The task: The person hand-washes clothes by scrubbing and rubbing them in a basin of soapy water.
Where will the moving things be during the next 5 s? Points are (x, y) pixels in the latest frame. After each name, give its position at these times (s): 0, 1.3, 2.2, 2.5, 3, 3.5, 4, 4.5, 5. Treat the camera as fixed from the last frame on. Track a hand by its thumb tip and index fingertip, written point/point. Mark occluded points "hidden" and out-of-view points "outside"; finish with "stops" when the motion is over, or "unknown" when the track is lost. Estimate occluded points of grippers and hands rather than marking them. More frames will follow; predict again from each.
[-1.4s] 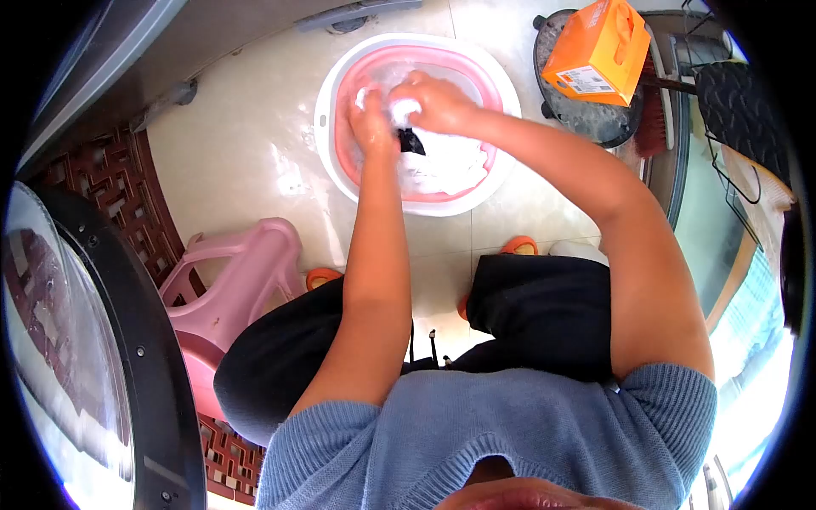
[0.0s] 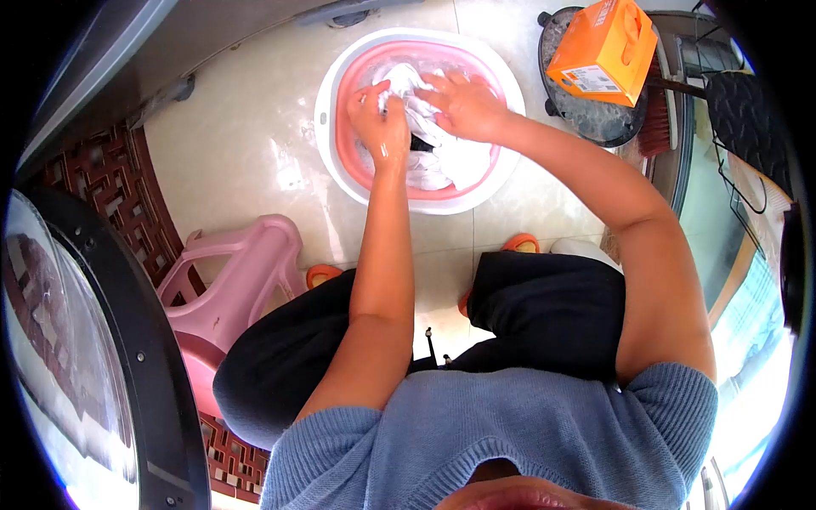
white garment: (431, 138) (406, 115) (415, 119) (442, 140) (407, 118) (435, 141) (443, 145) (417, 135) (433, 141)
left hand: (392, 100)/(389, 87) (383, 95)/(394, 82) (390, 98)/(395, 83) (388, 92)/(386, 83) (366, 95)/(379, 77) (390, 86)/(383, 80) (412, 82)/(402, 75) (372, 91)/(386, 77) (384, 96)/(386, 84)
right hand: (439, 105)/(426, 90) (409, 157)/(391, 146) (403, 167)/(391, 162) (423, 100)/(416, 81) (409, 164)/(401, 163) (432, 99)/(426, 91) (439, 103)/(430, 92) (411, 135)/(393, 120) (434, 109)/(426, 94)

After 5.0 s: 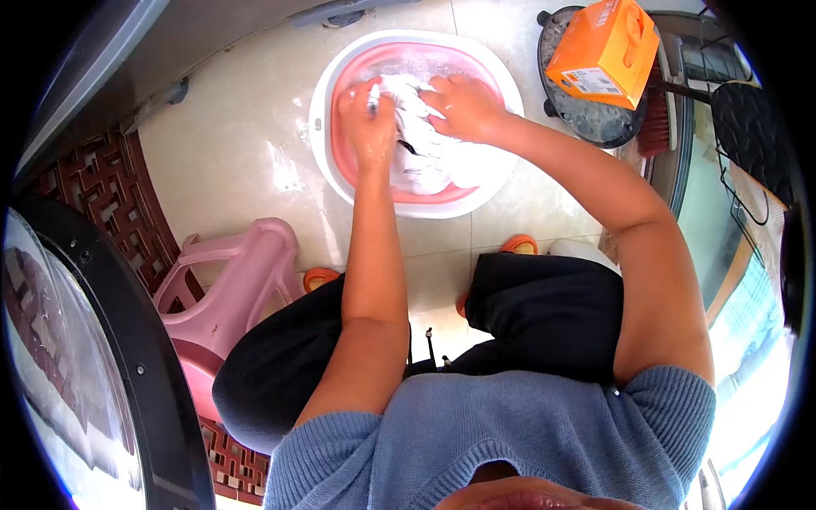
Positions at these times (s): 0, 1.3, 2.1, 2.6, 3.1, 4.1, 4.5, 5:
white garment: (431, 143) (402, 114) (430, 128) (442, 114) (435, 145) (402, 116) (426, 140) (390, 123)
left hand: (381, 98)/(383, 86) (378, 94)/(382, 83) (372, 90)/(370, 73) (429, 142)/(428, 107) (442, 166)/(446, 132) (363, 108)/(375, 91) (390, 104)/(389, 97) (359, 100)/(381, 87)
right hand: (432, 111)/(424, 95) (400, 158)/(390, 153) (415, 91)/(413, 93) (452, 44)/(429, 54) (459, 112)/(418, 90) (404, 153)/(388, 143) (422, 106)/(411, 87) (391, 163)/(373, 153)

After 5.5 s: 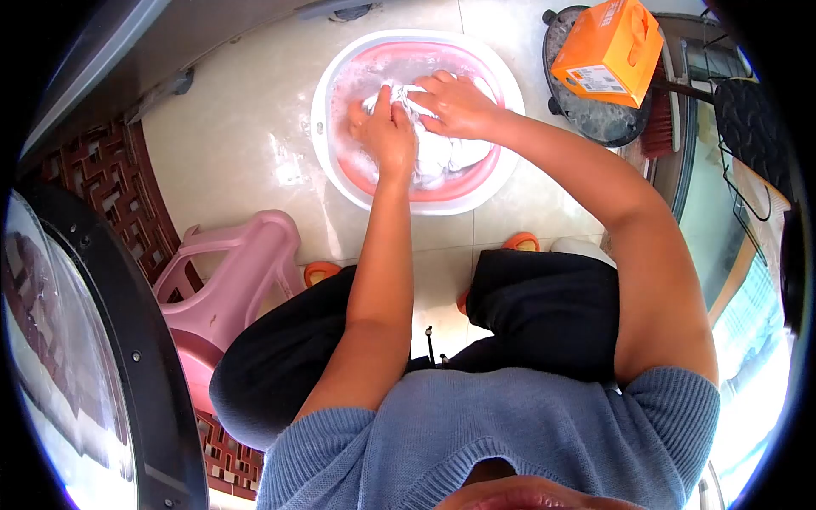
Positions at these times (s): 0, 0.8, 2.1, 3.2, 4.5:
white garment: (433, 140) (435, 142) (442, 116) (449, 102) (400, 113)
left hand: (394, 106)/(384, 92) (395, 104)/(396, 96) (436, 126)/(415, 83) (415, 79)/(413, 84) (376, 99)/(387, 85)
right hand: (426, 110)/(414, 93) (427, 110)/(419, 88) (424, 65)/(421, 52) (466, 78)/(445, 78) (399, 179)/(383, 163)

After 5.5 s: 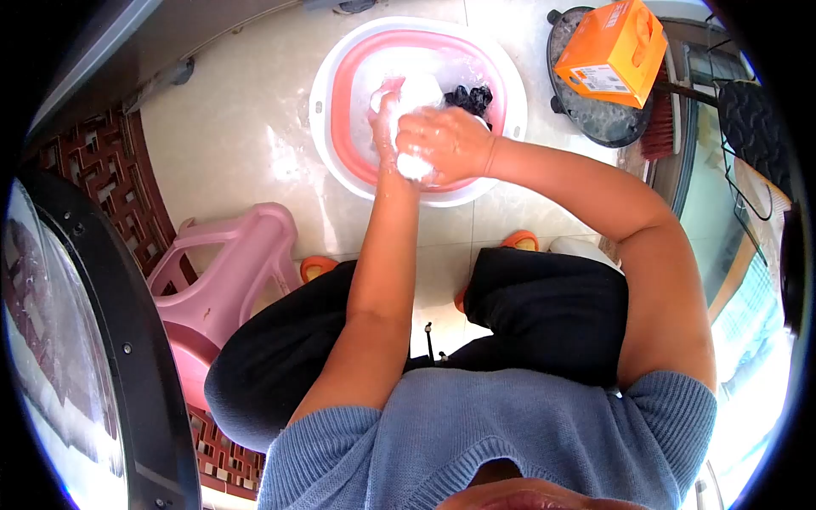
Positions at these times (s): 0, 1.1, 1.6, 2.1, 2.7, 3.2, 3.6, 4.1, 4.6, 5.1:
white garment: (416, 107) (411, 102) (439, 136) (439, 131) (437, 118) (417, 102) (424, 116) (414, 120) (426, 125) (393, 103)
left hand: (393, 93)/(397, 77) (386, 91)/(382, 72) (396, 96)/(384, 81) (392, 93)/(396, 86) (415, 111)/(390, 72) (376, 91)/(386, 65) (376, 90)/(359, 73) (372, 76)/(371, 66) (384, 91)/(383, 83) (370, 85)/(381, 75)
right hand: (419, 168)/(410, 150) (404, 154)/(389, 137) (426, 101)/(407, 83) (415, 103)/(409, 85) (419, 57)/(430, 71) (445, 72)/(425, 58) (443, 98)/(430, 58) (415, 104)/(396, 95) (429, 100)/(415, 79) (404, 140)/(386, 133)

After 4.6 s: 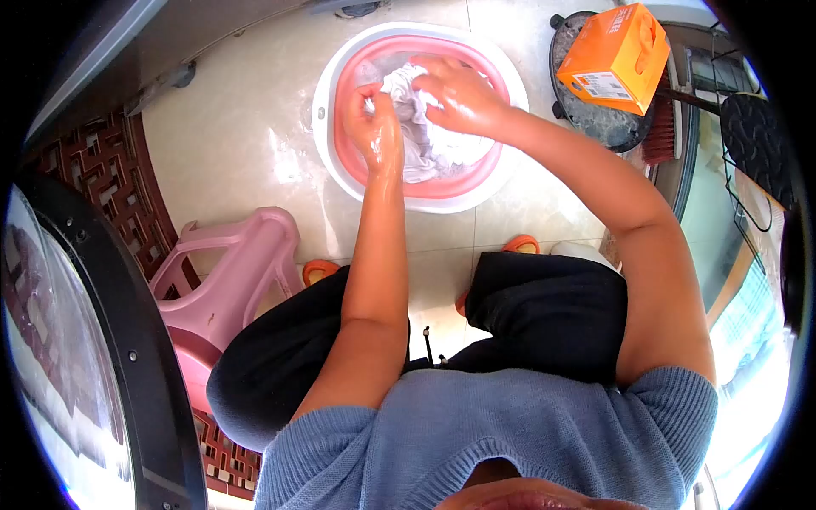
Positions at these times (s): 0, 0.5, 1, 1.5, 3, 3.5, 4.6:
white garment: (427, 131) (394, 109) (438, 138) (427, 121) (418, 126) (437, 133) (441, 141)
left hand: (384, 97)/(384, 89) (371, 91)/(382, 80) (396, 94)/(389, 90) (395, 92)/(402, 77) (368, 91)/(382, 76) (393, 93)/(383, 88) (387, 90)/(379, 79)
right hand: (430, 106)/(416, 85) (405, 148)/(387, 141) (431, 107)/(421, 86) (408, 148)/(399, 136) (411, 143)/(393, 131) (441, 103)/(437, 78) (410, 98)/(405, 79)

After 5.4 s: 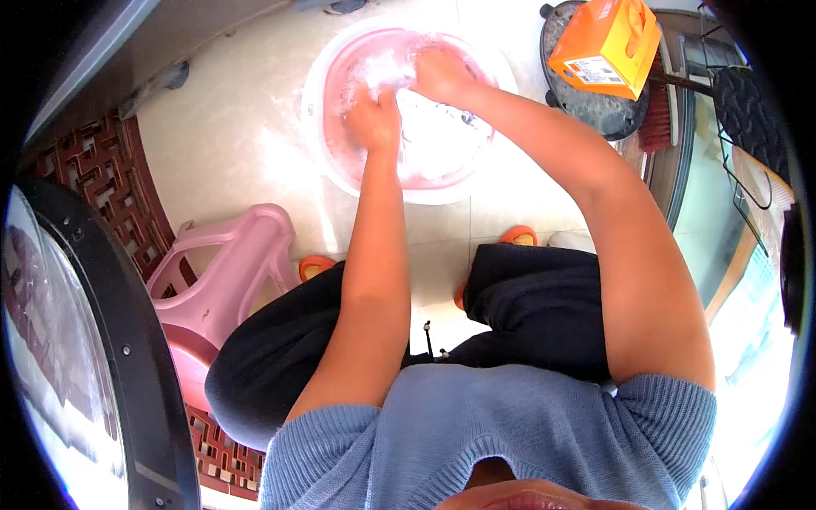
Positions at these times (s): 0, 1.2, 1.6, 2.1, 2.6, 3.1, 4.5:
white garment: (433, 131) (408, 111) (432, 128) (403, 115) (433, 132) (441, 125) (432, 133)
small black garment: hidden (449, 96) (449, 96) (449, 96) hidden hidden (397, 67)
left hand: (386, 93)/(368, 82) (376, 92)/(392, 79) (380, 88)/(360, 72) (371, 92)/(389, 79) (394, 92)/(370, 79) (435, 86)/(400, 74) (423, 97)/(431, 101)
right hand: (416, 92)/(417, 77) (390, 149)/(380, 136) (415, 99)/(408, 75) (398, 156)/(383, 144) (414, 91)/(414, 76) (404, 61)/(398, 67) (400, 76)/(418, 67)

